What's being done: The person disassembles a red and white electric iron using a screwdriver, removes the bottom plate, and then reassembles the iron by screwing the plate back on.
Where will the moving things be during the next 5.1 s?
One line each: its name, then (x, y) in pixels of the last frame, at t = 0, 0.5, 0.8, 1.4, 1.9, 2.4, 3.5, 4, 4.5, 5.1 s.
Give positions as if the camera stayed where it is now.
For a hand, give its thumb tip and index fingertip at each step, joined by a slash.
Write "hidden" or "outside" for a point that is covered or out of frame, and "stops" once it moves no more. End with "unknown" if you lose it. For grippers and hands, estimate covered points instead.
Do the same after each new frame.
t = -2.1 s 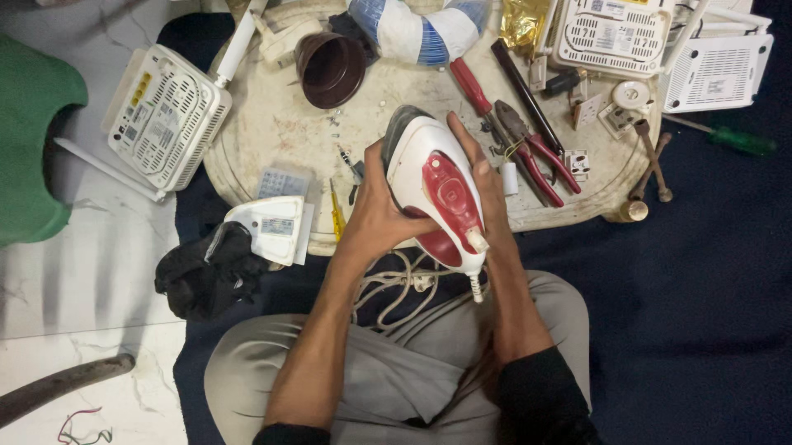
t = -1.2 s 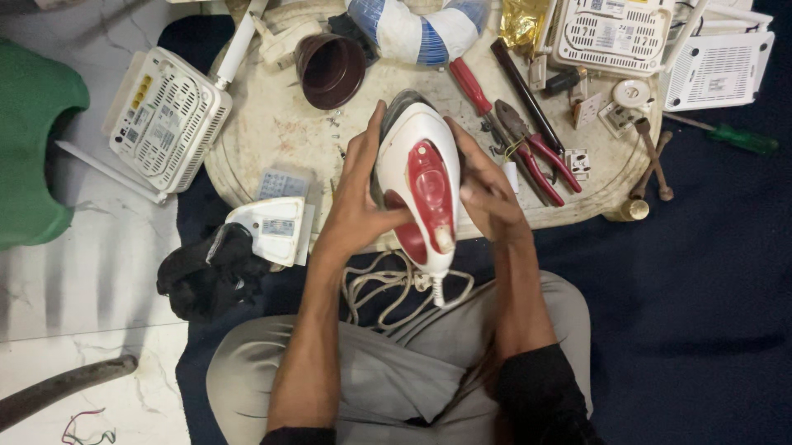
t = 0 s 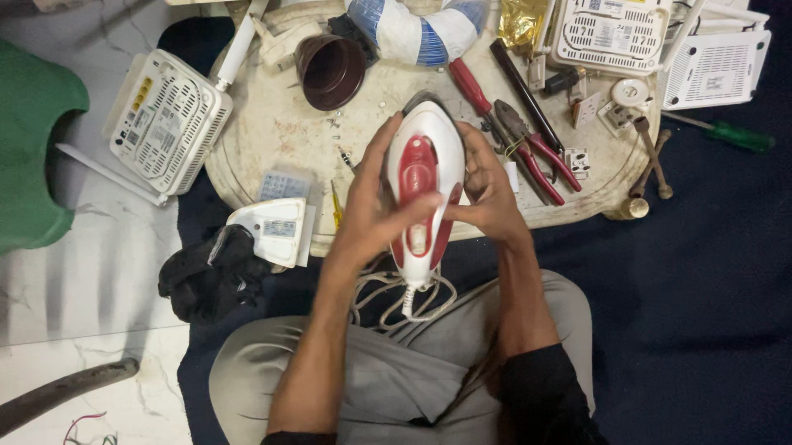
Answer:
left hand: (437, 200)/(398, 119) (443, 191)/(401, 120) (447, 186)/(404, 115) (444, 181)/(394, 116) (448, 187)/(396, 115) (445, 188)/(405, 118) (429, 166)/(401, 149) (425, 154)/(427, 134) (440, 173)/(418, 138) (428, 164)/(410, 130)
right hand: (432, 215)/(453, 123) (433, 219)/(457, 123) (427, 222)/(449, 125) (427, 220)/(445, 130) (416, 220)/(450, 127) (406, 214)/(448, 136) (413, 212)/(457, 123) stops

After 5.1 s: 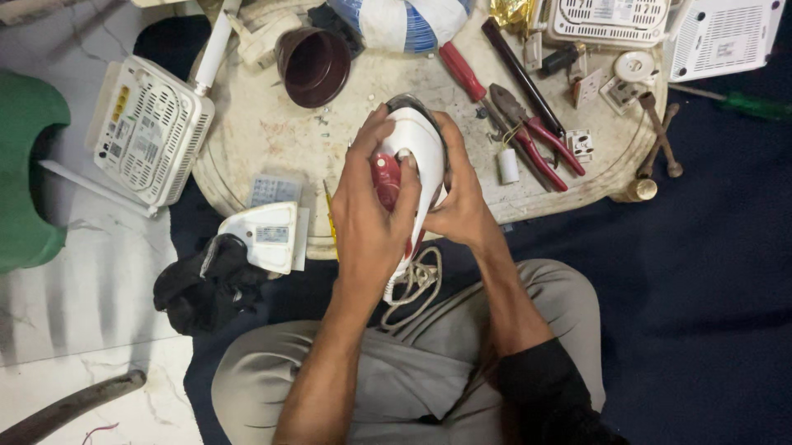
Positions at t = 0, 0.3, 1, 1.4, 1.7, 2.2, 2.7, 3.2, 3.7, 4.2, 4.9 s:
red and white electric iron: (407, 178) (405, 184) (402, 189) (402, 185) (403, 185) (402, 177) (398, 177) (399, 179) (405, 181) (430, 166) (423, 160)
left hand: (407, 164)/(386, 128) (404, 164)/(366, 104) (407, 173)/(369, 119) (406, 169)/(369, 120) (410, 176)/(379, 125) (410, 174)/(378, 143) (400, 167)/(373, 150) (398, 168)/(377, 150) (414, 177)/(387, 144) (385, 159)/(378, 118) (422, 162)/(389, 146)
right hand: (397, 207)/(433, 114) (396, 218)/(425, 118) (399, 205)/(426, 123) (396, 206)/(423, 120) (397, 208)/(424, 123) (393, 206)/(428, 112) (389, 210)/(420, 119) (388, 207)/(424, 121) (395, 210)/(437, 118) (406, 194)/(470, 105) (406, 175)/(470, 96)

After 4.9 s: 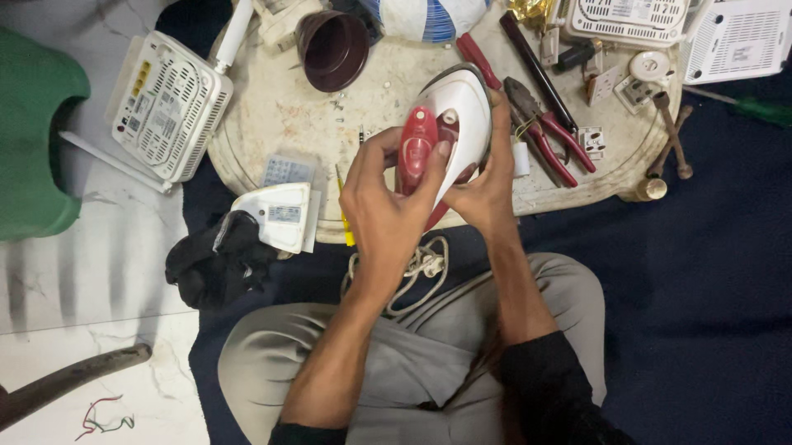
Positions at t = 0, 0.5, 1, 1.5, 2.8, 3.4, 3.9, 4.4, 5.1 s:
light green screwdriver with grey collar: (361, 137) (361, 137) (361, 137) (352, 186) (380, 238) (381, 225) (402, 212) (418, 205) (407, 201)
left hand: (442, 148)/(410, 131) (450, 153)/(403, 128) (350, 164)/(343, 163) (355, 197)/(346, 187) (412, 230)/(390, 237) (418, 228)/(396, 238) (433, 226)/(412, 233) (445, 229)/(425, 225) (434, 225)/(413, 232)
right hand: (422, 164)/(491, 87) (418, 169)/(490, 88) (427, 167)/(516, 94) (429, 171)/(513, 97) (408, 178)/(476, 110) (416, 177)/(474, 105) (411, 172)/(488, 94) (411, 167)/(485, 97) (417, 177)/(493, 100)

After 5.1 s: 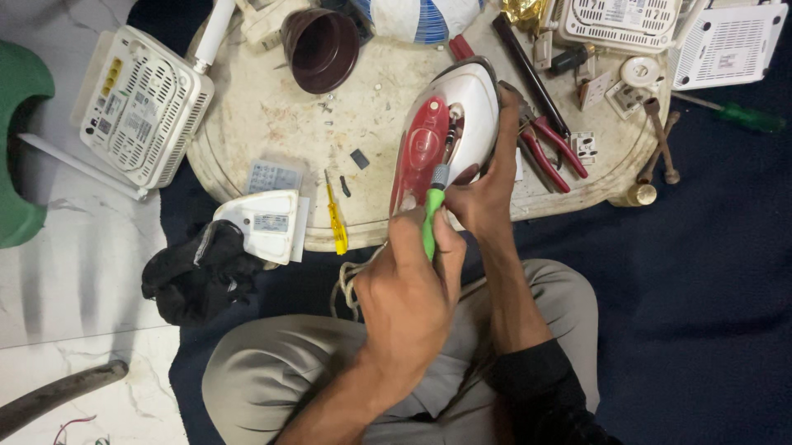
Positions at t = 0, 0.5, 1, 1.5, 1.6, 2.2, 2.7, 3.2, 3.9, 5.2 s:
left hand: (446, 219)/(424, 227) (446, 224)/(422, 219) (440, 224)/(416, 216) (450, 224)/(426, 215) (449, 228)/(423, 211) (447, 232)/(419, 212) (446, 228)/(426, 227) (432, 216)/(416, 223) (439, 223)/(418, 223) (448, 228)/(427, 234)
right hand: (419, 173)/(499, 93) (421, 168)/(492, 95) (425, 163)/(508, 85) (421, 166)/(502, 95) (419, 158)/(503, 93) (422, 152)/(481, 98) (410, 162)/(493, 97) (419, 169)/(501, 96) (422, 166)/(498, 93) (408, 162)/(486, 99)

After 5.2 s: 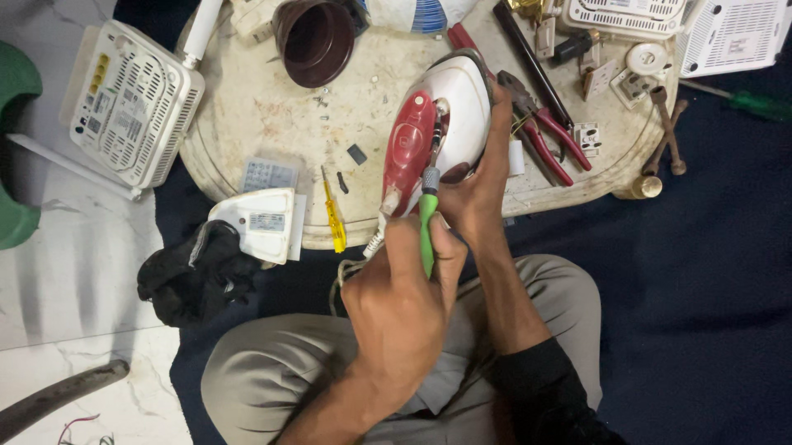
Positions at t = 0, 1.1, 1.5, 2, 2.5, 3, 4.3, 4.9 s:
light green screwdriver with grey collar: (429, 193) (416, 181) (416, 178) (389, 176) (391, 187) (391, 195) (402, 196) (401, 200)
left hand: (442, 224)/(419, 230) (417, 212)/(393, 205) (420, 215)/(394, 186) (389, 201)/(369, 166) (399, 208)/(371, 175) (401, 216)/(373, 183) (410, 213)/(385, 194) (411, 219)/(384, 198)
right hand: (399, 154)/(480, 88) (405, 164)/(488, 83) (414, 149)/(487, 85) (402, 162)/(478, 84) stops

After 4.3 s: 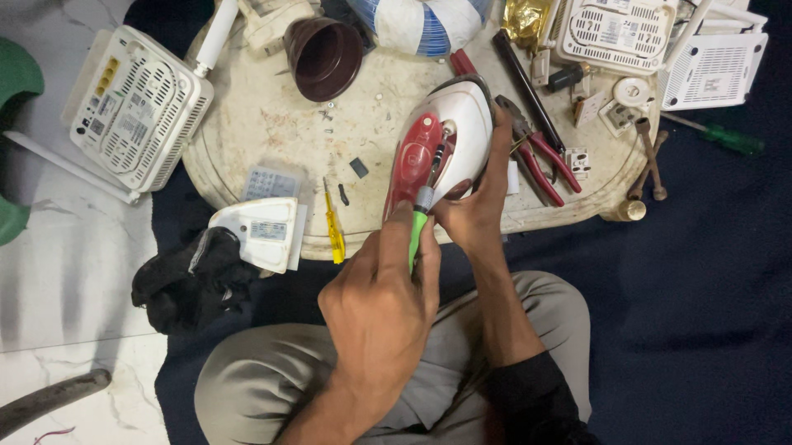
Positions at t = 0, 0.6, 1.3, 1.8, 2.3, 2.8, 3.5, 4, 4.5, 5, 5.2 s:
light green screwdriver with grey collar: (421, 210) (419, 214) (418, 210) (414, 211) (406, 212) (411, 207) (413, 207) (409, 199) stops
left hand: (428, 226)/(404, 208) (429, 232)/(403, 211) (425, 230)/(401, 214) (424, 229)/(399, 210) (416, 232)/(388, 213) (428, 218)/(400, 205) (429, 218)/(401, 208) (409, 235)/(409, 191) (415, 232)/(419, 186) (411, 222)/(405, 185) (428, 210)/(399, 175)
right hand: (405, 185)/(495, 113) (407, 184)/(492, 108) (410, 176)/(485, 113) (413, 180)/(488, 110) (402, 188)/(484, 109) (411, 188)/(476, 107) (415, 185)/(489, 97) stops

